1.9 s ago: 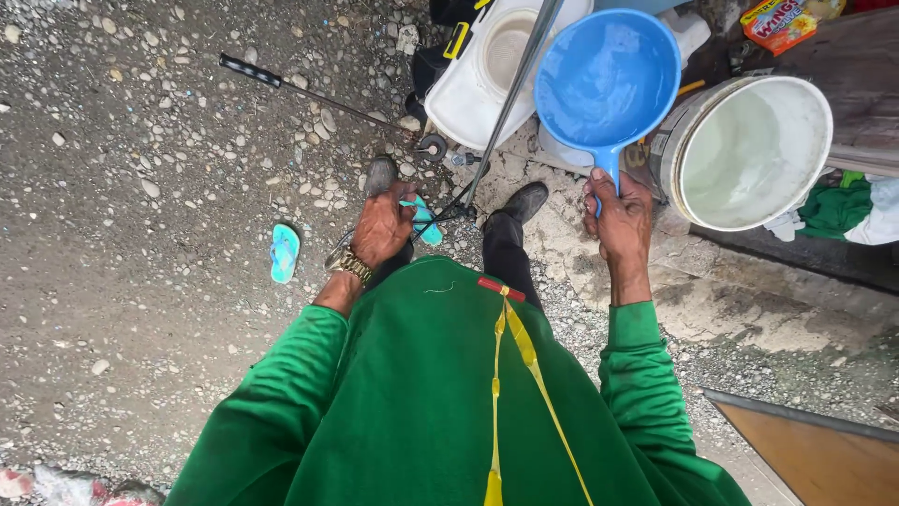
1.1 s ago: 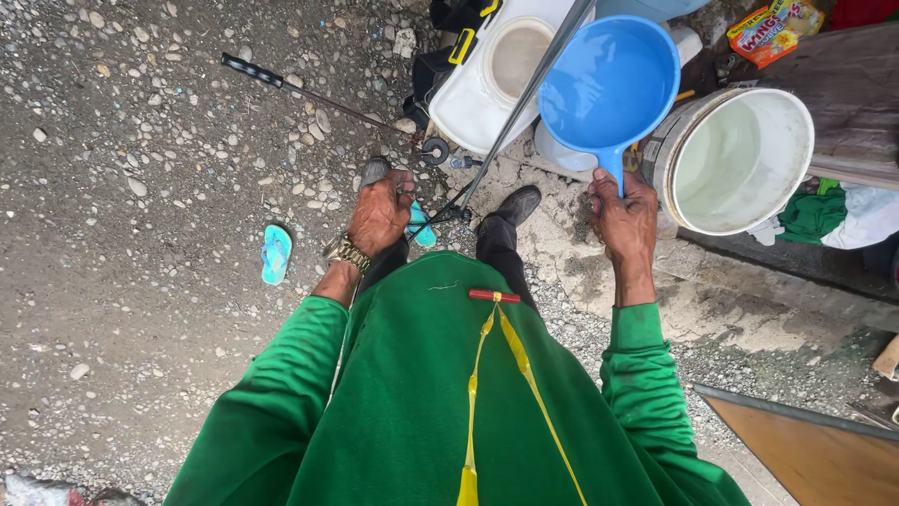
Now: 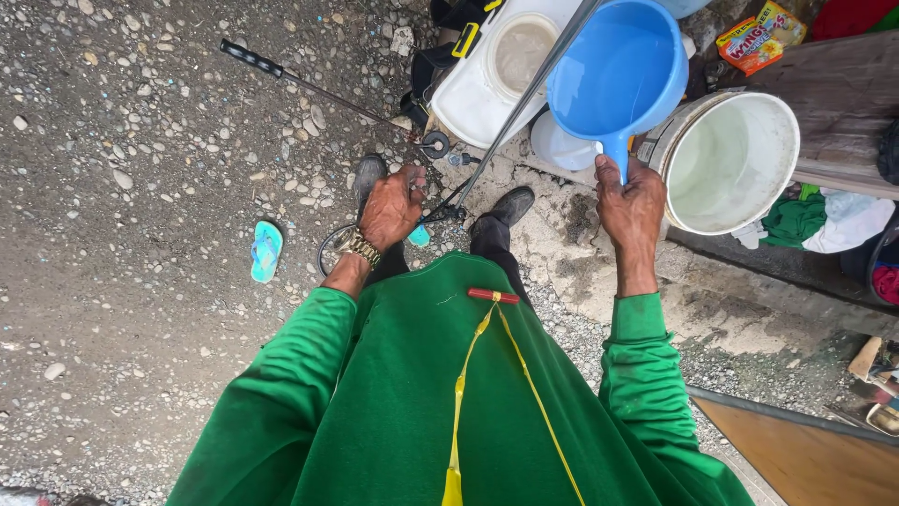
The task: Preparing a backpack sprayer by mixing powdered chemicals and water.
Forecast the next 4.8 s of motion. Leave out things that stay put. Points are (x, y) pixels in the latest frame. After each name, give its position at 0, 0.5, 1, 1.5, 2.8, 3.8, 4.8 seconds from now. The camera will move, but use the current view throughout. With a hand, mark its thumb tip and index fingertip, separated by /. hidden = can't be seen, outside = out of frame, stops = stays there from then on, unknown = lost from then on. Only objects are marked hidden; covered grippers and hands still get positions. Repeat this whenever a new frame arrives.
blue plastic water dipper: (617, 74) (621, 70) (615, 63) (602, 59) (746, 178) (738, 172) (642, 108)
left hand: (413, 193)/(421, 171) (418, 191)/(425, 172) (423, 189)/(431, 170) (435, 184)/(442, 164) (480, 183)/(477, 130) (472, 177)/(466, 128) (464, 161)/(460, 121)
right hand: (602, 159)/(598, 175) (597, 149)/(601, 155) (585, 149)/(595, 154) (566, 147)/(581, 151) (710, 206)/(710, 219) (734, 209)/(710, 224) (633, 185)/(609, 205)

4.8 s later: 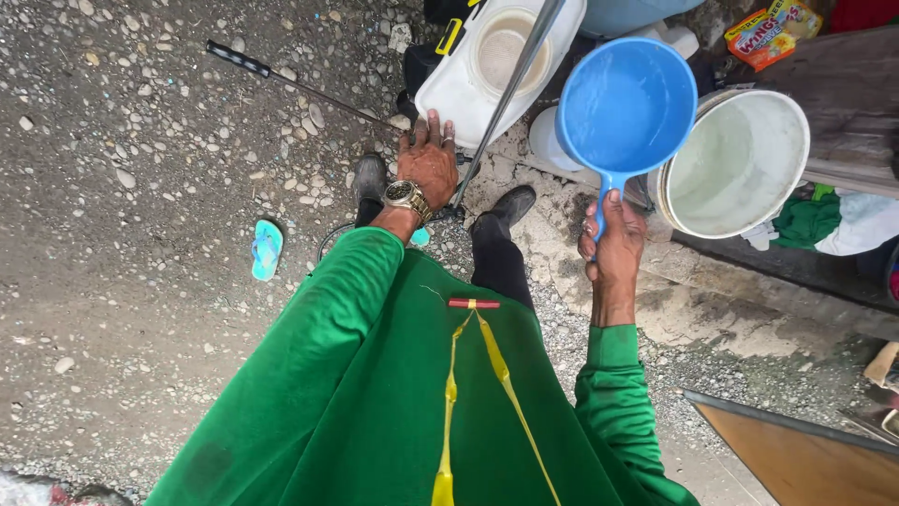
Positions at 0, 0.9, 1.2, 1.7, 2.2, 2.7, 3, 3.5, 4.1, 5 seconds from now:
blue plastic water dipper: (627, 108) (592, 74) (594, 76) (600, 74) (600, 64) (595, 58) (596, 57) (592, 55) (600, 65) (729, 169)
left hand: (449, 162)/(445, 121) (451, 159)/(446, 120) (452, 159)/(448, 121) (455, 162)/(449, 123) (454, 162)/(449, 123) (455, 165)/(449, 124) (455, 164)/(449, 124) (451, 163)/(448, 124) (451, 161)/(449, 125) (454, 176)/(455, 145)
right hand: (617, 189)/(593, 210) (585, 159)/(576, 179) (585, 159)/(577, 180) (589, 154)/(585, 182) (588, 148)/(588, 173) (577, 144)/(587, 160) (574, 142)/(585, 152) (559, 142)/(578, 151) (566, 162)/(577, 154) (693, 195)/(700, 206)

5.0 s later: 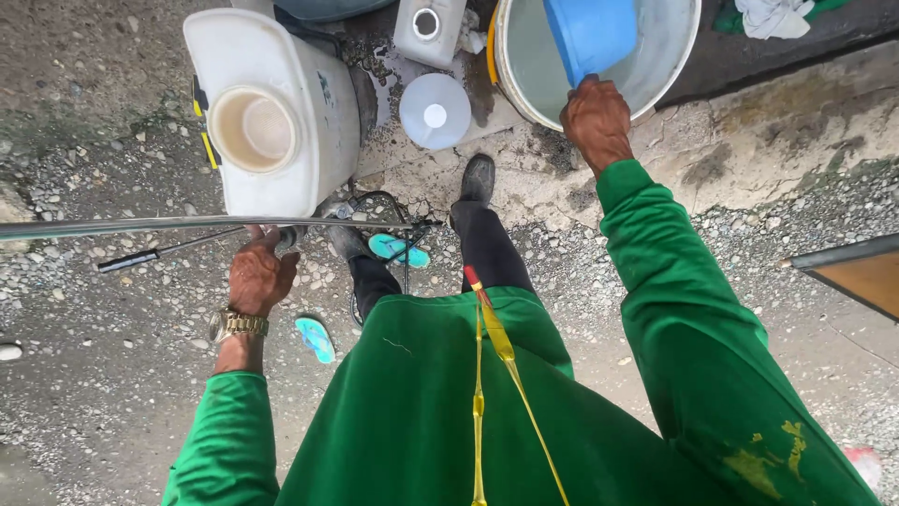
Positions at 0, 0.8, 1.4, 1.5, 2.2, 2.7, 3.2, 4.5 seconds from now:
blue plastic water dipper: (591, 34) (561, 35) (508, 96) (462, 110) (261, 150) (242, 153) (236, 151) (224, 138)
left hand: (295, 258)/(281, 229) (292, 257)/(278, 233) (286, 244)/(273, 212) (287, 240)/(275, 209) (285, 238)/(273, 208) (292, 234)/(278, 207) (286, 238)/(270, 207) (290, 237)/(277, 209)
right hand: (571, 90)/(593, 93) (588, 76)/(581, 111) (538, 184)/(530, 213) (502, 201)/(497, 228) (324, 225)/(338, 242) (303, 225)/(324, 247) (298, 224)/(320, 245) (274, 221)/(307, 219)

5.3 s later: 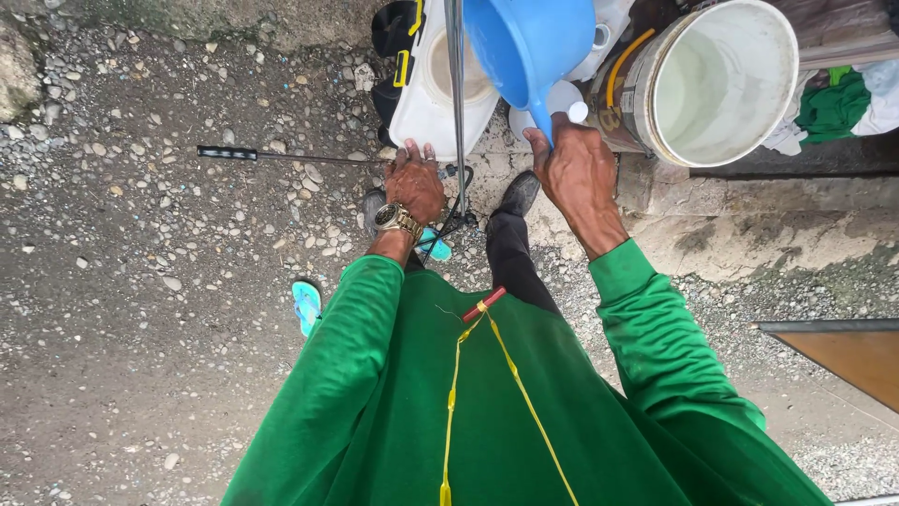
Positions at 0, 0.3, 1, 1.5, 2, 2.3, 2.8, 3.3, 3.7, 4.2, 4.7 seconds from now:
blue plastic water dipper: (528, 42) (517, 43) (765, 92) (709, 82) (691, 77) (724, 80) (770, 87) (623, 86) (543, 75) (536, 67) (540, 61)
left hand: (433, 174)/(427, 144) (433, 176)/(426, 145) (440, 184)/(432, 145) (438, 195)/(423, 169) (436, 196)/(426, 170) (425, 194)/(413, 172) (428, 179)/(417, 146) (432, 173)/(425, 147) (438, 167)/(429, 141) stops
right hand: (529, 134)/(551, 129) (521, 141)/(543, 128) (721, 140)/(719, 157) (682, 125)/(695, 131) (689, 112)/(688, 127) (733, 109)/(718, 133) (760, 154)/(735, 182) (635, 167)/(618, 187) (562, 150)/(554, 161) (554, 143)/(555, 160) (556, 138)/(562, 163)

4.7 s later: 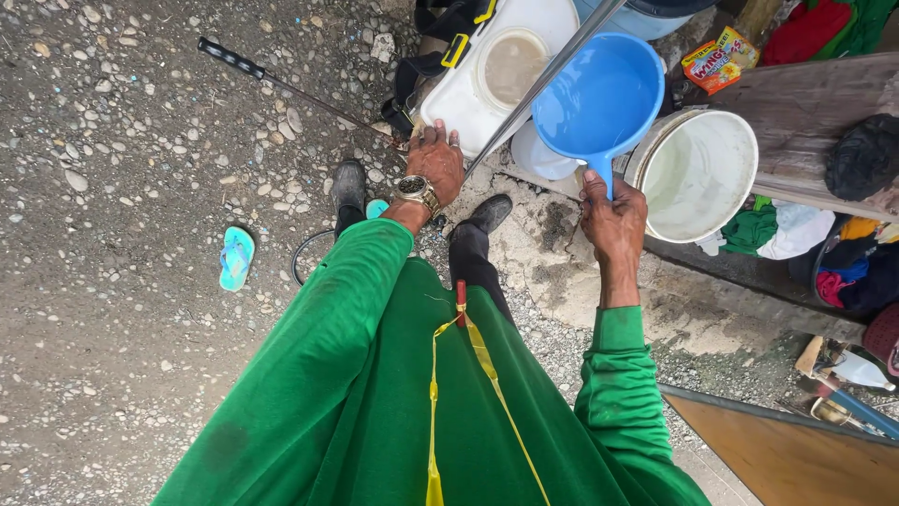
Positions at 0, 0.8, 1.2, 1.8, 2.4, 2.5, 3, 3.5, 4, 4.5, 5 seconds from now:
blue plastic water dipper: (598, 98) (607, 85) (607, 74) (597, 63) (688, 114) (739, 150) (701, 175) (684, 175) (691, 168) (689, 156) (745, 174)
left hand: (456, 165)/(452, 133) (456, 164)/(452, 135) (456, 165)/(451, 133) (456, 167)/(450, 135) (448, 165)/(450, 135) (447, 165)/(451, 139) (447, 182)/(443, 151) (442, 182)/(436, 151) (441, 180)/(433, 143) (441, 180)/(433, 142) (446, 175)/(441, 137)
right hand: (588, 171)/(582, 195) (589, 166)/(594, 180) (583, 158)/(592, 173) (557, 158)/(577, 167) (638, 183)/(638, 184) (683, 202)/(671, 210) (675, 200)/(676, 212) (661, 198)/(661, 209) (677, 189)/(667, 203) (683, 181)/(670, 192) (734, 214)/(707, 225)

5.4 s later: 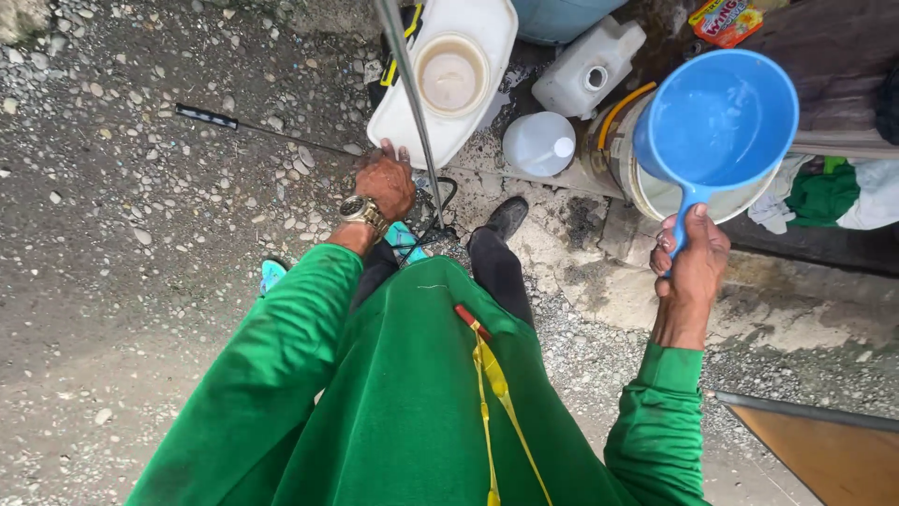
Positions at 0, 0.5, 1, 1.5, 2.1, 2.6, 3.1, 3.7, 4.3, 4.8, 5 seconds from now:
blue plastic water dipper: (718, 122) (523, 99) (511, 95) (515, 80) (515, 71) (508, 63) (501, 60) (497, 64) (500, 64) (557, 82) (677, 125)
right hand: (704, 201)/(671, 224) (531, 178)/(518, 204) (517, 169)/(517, 196) (520, 156)/(526, 179) (518, 153)/(527, 165) (510, 150)/(522, 175) (499, 148)/(517, 167) (488, 153)/(508, 161) (488, 154)/(512, 161) (550, 166)/(533, 192) (647, 208)/(617, 222)

